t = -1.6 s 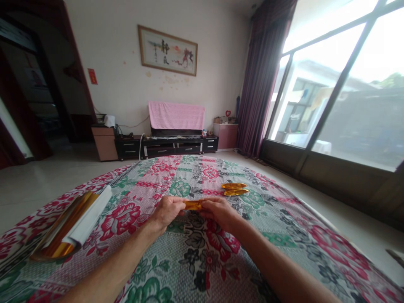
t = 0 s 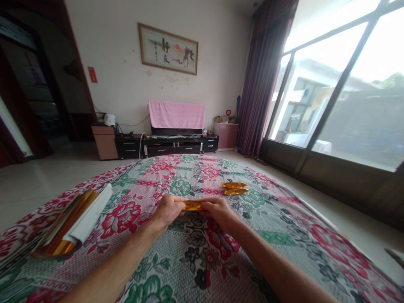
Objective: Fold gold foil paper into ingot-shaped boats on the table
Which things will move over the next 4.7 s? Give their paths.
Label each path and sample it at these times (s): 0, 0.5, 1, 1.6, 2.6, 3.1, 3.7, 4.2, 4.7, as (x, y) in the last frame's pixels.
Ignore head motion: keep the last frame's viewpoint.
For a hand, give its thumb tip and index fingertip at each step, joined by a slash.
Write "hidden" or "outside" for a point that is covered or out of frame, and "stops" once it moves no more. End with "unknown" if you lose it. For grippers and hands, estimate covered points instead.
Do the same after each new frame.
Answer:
right hand: (200, 204)/(194, 202) (200, 204)/(196, 207) (200, 203)/(197, 208) (200, 203)/(197, 206) (200, 207)/(199, 212) (200, 205)/(198, 210) (201, 204)/(194, 206) (202, 205)/(193, 204) unknown

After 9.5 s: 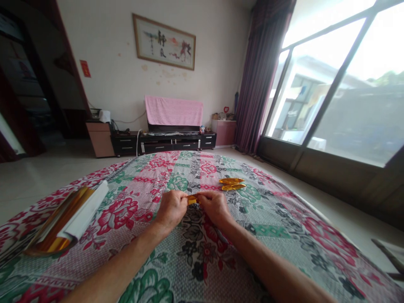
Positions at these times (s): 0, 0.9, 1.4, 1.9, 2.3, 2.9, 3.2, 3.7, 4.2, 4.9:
left hand: (185, 198)/(189, 198) (183, 196)/(187, 198) (185, 196)/(188, 198) (185, 199)/(188, 197) (187, 188)/(188, 196) (185, 198)/(187, 190) (183, 199)/(189, 200) (184, 199)/(190, 195) (184, 200)/(190, 195) (183, 197)/(189, 197)
right hand: (200, 197)/(194, 196) (198, 198)/(193, 197) (199, 196)/(194, 196) (199, 201)/(196, 187) (200, 196)/(199, 188) (204, 197)/(201, 191) (208, 202)/(204, 189) (210, 200)/(204, 189) (211, 201)/(204, 189) (205, 196)/(201, 194)

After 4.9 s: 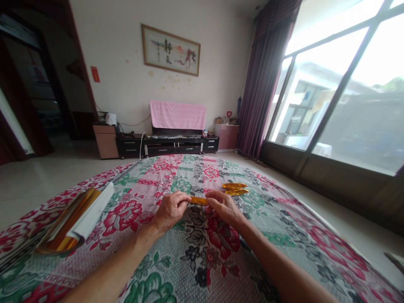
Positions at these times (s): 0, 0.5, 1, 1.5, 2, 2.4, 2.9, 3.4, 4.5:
left hand: (186, 201)/(192, 201) (188, 198)/(195, 196) (194, 197)/(191, 205) (192, 199)/(192, 205) (192, 199)/(194, 194) (192, 200)/(192, 188) (195, 199)/(195, 191) (188, 193)/(188, 186) (190, 200)/(195, 200)
right hand: (209, 201)/(205, 199) (206, 201)/(203, 204) (199, 201)/(197, 205) (198, 203)/(197, 208) (197, 204)/(196, 202) (197, 204)/(196, 202) (197, 203)/(196, 203) (195, 206)/(195, 207) (204, 195)/(199, 198)

